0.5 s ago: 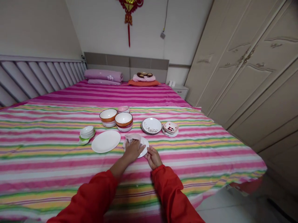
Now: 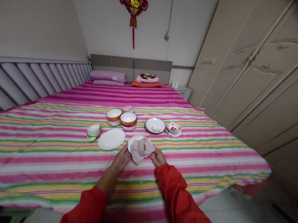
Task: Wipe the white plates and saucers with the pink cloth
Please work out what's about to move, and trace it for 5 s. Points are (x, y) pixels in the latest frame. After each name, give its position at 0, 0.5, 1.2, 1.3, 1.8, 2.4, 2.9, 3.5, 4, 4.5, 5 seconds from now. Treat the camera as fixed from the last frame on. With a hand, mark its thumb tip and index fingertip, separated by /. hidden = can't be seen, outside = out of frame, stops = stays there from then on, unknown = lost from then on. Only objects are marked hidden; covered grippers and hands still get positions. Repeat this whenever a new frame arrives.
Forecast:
pale pink cloth: (141, 149) (138, 154) (133, 140) (135, 140) (140, 157) (132, 141) (142, 153) (154, 135) (158, 142) (145, 136) (133, 152)
dark-rimmed floral plate: (140, 146) (138, 150) (138, 151) (138, 151) (138, 151) (138, 152) (137, 151) (144, 139) (146, 143) (139, 149) (139, 148)
right hand: (150, 149)/(151, 146) (141, 155)/(145, 145) (133, 141)/(130, 136) (137, 140)/(134, 136) (142, 164)/(139, 157) (133, 142)/(132, 137) (139, 166)/(141, 152) (154, 138)/(151, 133) (154, 139)/(155, 138) (147, 143)/(144, 134) (137, 159)/(132, 154)

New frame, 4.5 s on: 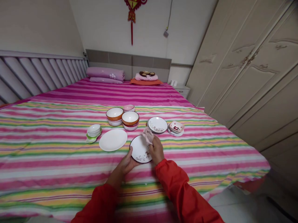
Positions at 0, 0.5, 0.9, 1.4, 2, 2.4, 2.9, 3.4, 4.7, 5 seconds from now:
pale pink cloth: (148, 136) (136, 153) (145, 142) (135, 150) (142, 139) (135, 148) (145, 153) (156, 159) hidden (155, 148)
dark-rimmed floral plate: (142, 149) (142, 148) (141, 148) (141, 148) (140, 147) (141, 147) (140, 148) (141, 147) hidden (157, 125)
right hand: (150, 143)/(147, 134) (141, 160)/(136, 155) (146, 148)/(142, 143) (137, 155)/(132, 150) (142, 144)/(139, 140) (136, 152)/(131, 148) unknown

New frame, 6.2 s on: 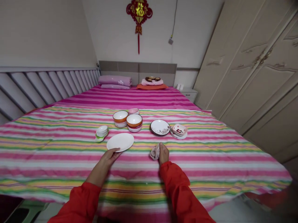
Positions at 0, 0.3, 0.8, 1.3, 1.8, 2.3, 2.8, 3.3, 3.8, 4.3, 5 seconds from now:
pale pink cloth: (155, 152) (157, 151) (144, 145) (133, 146) (144, 143) (140, 156) (135, 142) (148, 150) (133, 149) (147, 143) (135, 156)
plain white plate: (121, 142) (139, 147) (139, 149) (141, 148) (140, 150) stops
left hand: (120, 149)/(118, 143) (134, 155)/(134, 145) (132, 149)/(137, 146) (130, 148)/(137, 145) (130, 148)/(137, 146) (129, 148)/(140, 147) (130, 147)/(138, 146) (131, 148)/(139, 147) (130, 148)/(139, 146) (130, 148)/(138, 146) (129, 148)/(140, 148)
right hand: (161, 142)/(158, 148) (164, 142)/(159, 147) (143, 152)/(141, 144) (130, 155)/(127, 146) (142, 149)/(141, 141) (138, 167)/(134, 158) (132, 150)/(131, 141) (145, 159)/(144, 150) (131, 157)/(129, 148) (144, 149)/(144, 141) (134, 164)/(131, 156)

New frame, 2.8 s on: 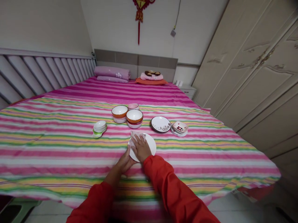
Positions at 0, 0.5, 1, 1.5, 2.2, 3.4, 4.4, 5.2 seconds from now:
pale pink cloth: (135, 139) (149, 148) (134, 146) (147, 140) (136, 153) (138, 153) (144, 153) (163, 145)
right hand: (132, 147)/(132, 138) (145, 156)/(144, 147) (131, 154)/(129, 145) (145, 146)/(144, 138) (135, 162)/(131, 153) (136, 163)/(133, 154) (146, 164)/(139, 154) (158, 139)/(157, 135)

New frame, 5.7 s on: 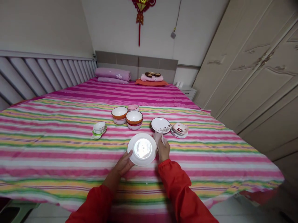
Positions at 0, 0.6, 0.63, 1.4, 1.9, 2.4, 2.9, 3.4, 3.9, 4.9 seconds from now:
pale pink cloth: (159, 139) (131, 143) (130, 145) (151, 152) (136, 138) (137, 158) (150, 145) (133, 142) (143, 154) (143, 155)
left hand: (133, 150)/(135, 144) (130, 147)/(134, 142) (130, 147)/(134, 142) (133, 150)/(135, 144) (130, 147)/(135, 144) (131, 149)/(139, 147) (133, 150)/(135, 145) (126, 146)/(135, 143) (129, 147)/(138, 145) (131, 148)/(138, 144)
right hand: (158, 137)/(158, 134) (129, 149)/(125, 144) (128, 150)/(125, 144) (152, 158)/(147, 150) (134, 143)/(131, 139) (139, 169)/(132, 161) (149, 148)/(145, 142) (130, 149)/(127, 144) (141, 164)/(137, 155) (141, 163)/(137, 154)

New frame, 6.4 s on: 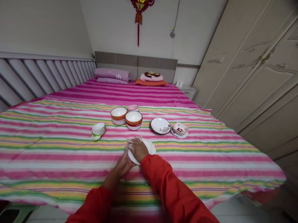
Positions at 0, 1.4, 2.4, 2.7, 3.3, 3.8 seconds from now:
pale pink cloth: (133, 142) (132, 146) (147, 150) (160, 137) (159, 142) (133, 146)
plain white plate: (142, 152) (141, 152) (140, 148) (148, 137) (141, 152) (141, 151)
right hand: (130, 148)/(127, 144) (130, 152)/(127, 145) (149, 156)/(146, 144) (157, 138)/(156, 134) (159, 142)/(157, 139) (128, 159)/(127, 149)

